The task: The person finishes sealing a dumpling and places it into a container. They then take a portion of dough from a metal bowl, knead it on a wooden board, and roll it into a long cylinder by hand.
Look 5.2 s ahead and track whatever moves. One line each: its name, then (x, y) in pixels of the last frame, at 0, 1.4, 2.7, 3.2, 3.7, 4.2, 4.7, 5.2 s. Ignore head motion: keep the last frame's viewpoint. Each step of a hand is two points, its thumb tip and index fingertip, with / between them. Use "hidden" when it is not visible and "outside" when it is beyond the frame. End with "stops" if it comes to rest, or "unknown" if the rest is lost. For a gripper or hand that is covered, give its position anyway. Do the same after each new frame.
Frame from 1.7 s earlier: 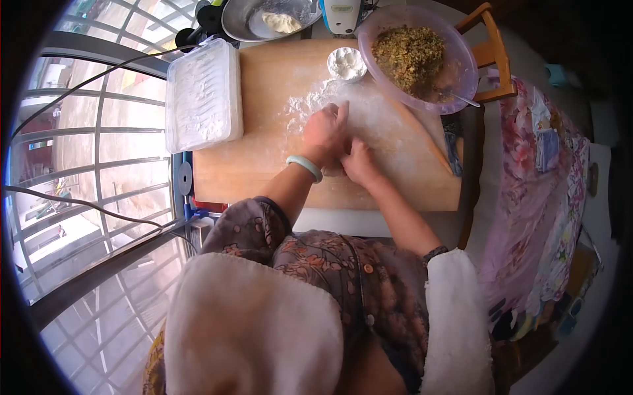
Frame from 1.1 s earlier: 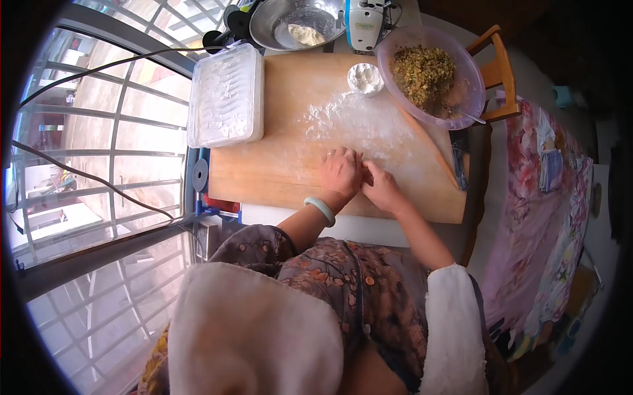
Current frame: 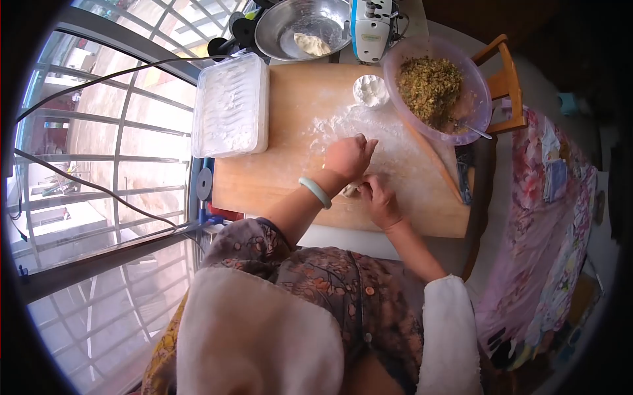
piece of white dough: (348, 188) (344, 180) (341, 184) (339, 180) (346, 165) (337, 187) (345, 172) (349, 157)
left hand: (374, 142)/(360, 152) (370, 144)/(356, 155) (365, 157)/(357, 158) (366, 170)/(363, 163) (371, 134)/(364, 138) (358, 185)/(359, 176) (367, 149)/(363, 143) (311, 125)/(318, 124)
right hand: (364, 185)/(363, 179) (360, 182)/(363, 173) (361, 194)/(364, 183) (366, 185)/(370, 174) (364, 162)/(371, 163) (362, 201)/(368, 191) (367, 175)/(373, 170) (358, 163)/(360, 170)

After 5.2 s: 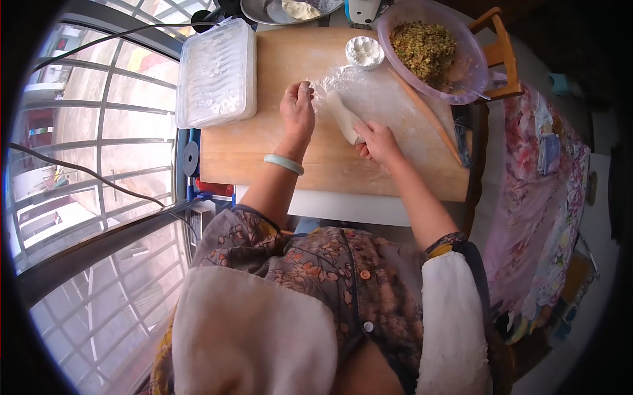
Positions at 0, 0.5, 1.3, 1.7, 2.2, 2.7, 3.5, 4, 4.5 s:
piece of white dough: (344, 117) (349, 127) (347, 149) (350, 146) (358, 133) (371, 153) (361, 139) hidden hidden
left hand: (304, 84)/(310, 84) (348, 121)/(331, 113) (381, 151)/(377, 137) (382, 138)/(374, 136) (384, 106)/(373, 110) (366, 137)/(358, 141) (366, 106)/(363, 105) (357, 141)/(356, 134) (358, 125)/(358, 121)
right hand: (354, 122)/(356, 131) (362, 135)/(361, 145) (375, 164)/(381, 151) (382, 156)/(387, 147) (381, 128)/(386, 132) (391, 140)/(392, 138) (373, 105)/(375, 107) (361, 138)/(361, 128) (363, 120)/(362, 116)

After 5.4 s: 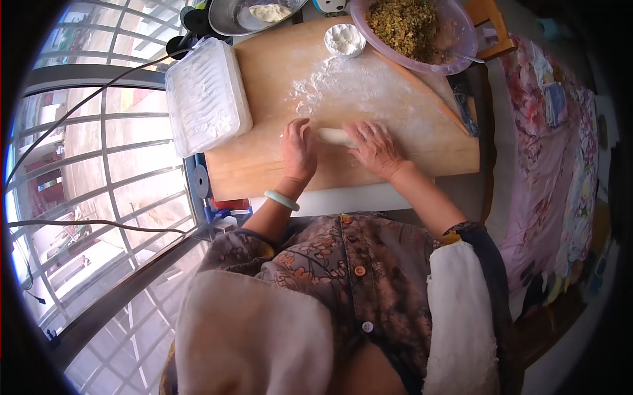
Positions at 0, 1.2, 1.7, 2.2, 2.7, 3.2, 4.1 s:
piece of white dough: (339, 137) (354, 153) (379, 139) (390, 149) (380, 162) (381, 157) (376, 153)
left hand: (309, 132)/(307, 122) (360, 134)/(343, 103) (361, 169)/(365, 135) (390, 185)/(373, 158) (398, 200)/(383, 139) (386, 178)/(380, 168) (387, 186)/(380, 148)
right hand: (353, 151)/(348, 126) (343, 178)/(346, 152) (355, 171)/(368, 140) (381, 141)/(387, 119) (390, 148)/(376, 130) (397, 109)/(383, 106) (381, 121)/(371, 119)

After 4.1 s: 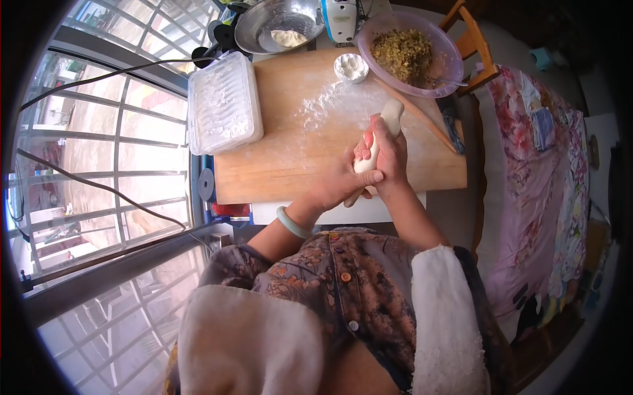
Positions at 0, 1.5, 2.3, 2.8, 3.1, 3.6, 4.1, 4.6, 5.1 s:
piece of white dough: (374, 150) (333, 138) (328, 171) (312, 170) (315, 162) (326, 164) (315, 137) (321, 160) (318, 153)
left hand: (383, 173)/(377, 151) (347, 144)/(356, 128) (323, 131)/(323, 136) (290, 127)/(297, 139) (309, 133)/(310, 139) (316, 138)/(340, 128) (331, 126)/(323, 115) (315, 120)/(318, 120) (307, 113)/(317, 117)
right hand: (379, 121)/(371, 123) (343, 180)/(339, 146) (323, 202)/(328, 188) (326, 202)/(328, 184) (318, 186)/(329, 160) (324, 184)/(326, 182) (315, 184)/(327, 152) (320, 194)/(322, 164) (331, 194)/(331, 180)

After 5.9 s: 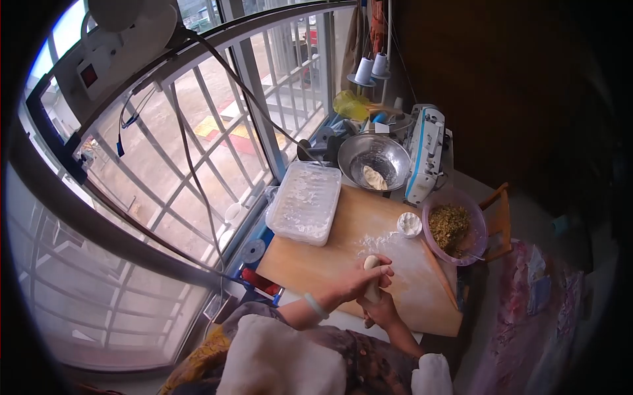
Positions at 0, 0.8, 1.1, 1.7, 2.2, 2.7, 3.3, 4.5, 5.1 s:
piece of white dough: (372, 284) (360, 289) (354, 288) (387, 259) (384, 289) (383, 292) (378, 304) (394, 269) (382, 293)
left hand: (387, 266)/(389, 263) (368, 259)/(365, 280) (345, 243)/(345, 262) (373, 242)/(373, 237) (376, 250)/(375, 230) (397, 269)/(403, 244) (402, 273)/(410, 257) (378, 264)/(386, 257) (373, 309)/(381, 291)
right hand: (356, 300)/(361, 299) (352, 304)/(356, 306) (351, 317)/(362, 307) (397, 274)/(401, 264) (395, 297)/(402, 287) (389, 301)/(393, 292) (382, 314)/(389, 304) (404, 275)/(407, 269) (381, 307)/(389, 293)

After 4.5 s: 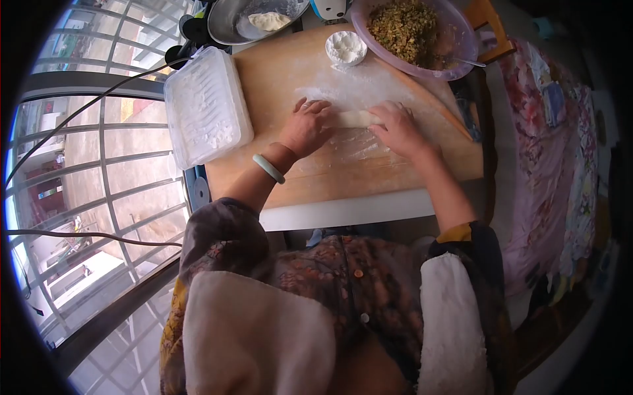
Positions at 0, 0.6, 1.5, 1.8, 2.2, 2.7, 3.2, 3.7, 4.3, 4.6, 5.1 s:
piece of white dough: (354, 119) (357, 159) (350, 134) (351, 120) (356, 145) (355, 158) (348, 131) (348, 131) (344, 153) (337, 132) (340, 137)
left hand: (330, 123)/(335, 107) (356, 187)/(353, 158) (347, 144)/(329, 112) (345, 133)/(338, 105) (341, 171)/(324, 136) (379, 174)/(366, 144) (363, 112)/(347, 90) (345, 107)/(325, 86) (344, 160)/(327, 134) (325, 119)/(302, 98) (313, 130)/(291, 109)
right hand: (373, 122)/(373, 111) (364, 178)/(366, 156) (361, 132)/(369, 108) (332, 115)/(338, 96) (347, 156)/(355, 127) (366, 187)/(370, 157) (369, 129)/(365, 100) (365, 115)/(369, 87) (344, 156)/(347, 127) (332, 111)/(336, 87) (344, 120)/(354, 92)

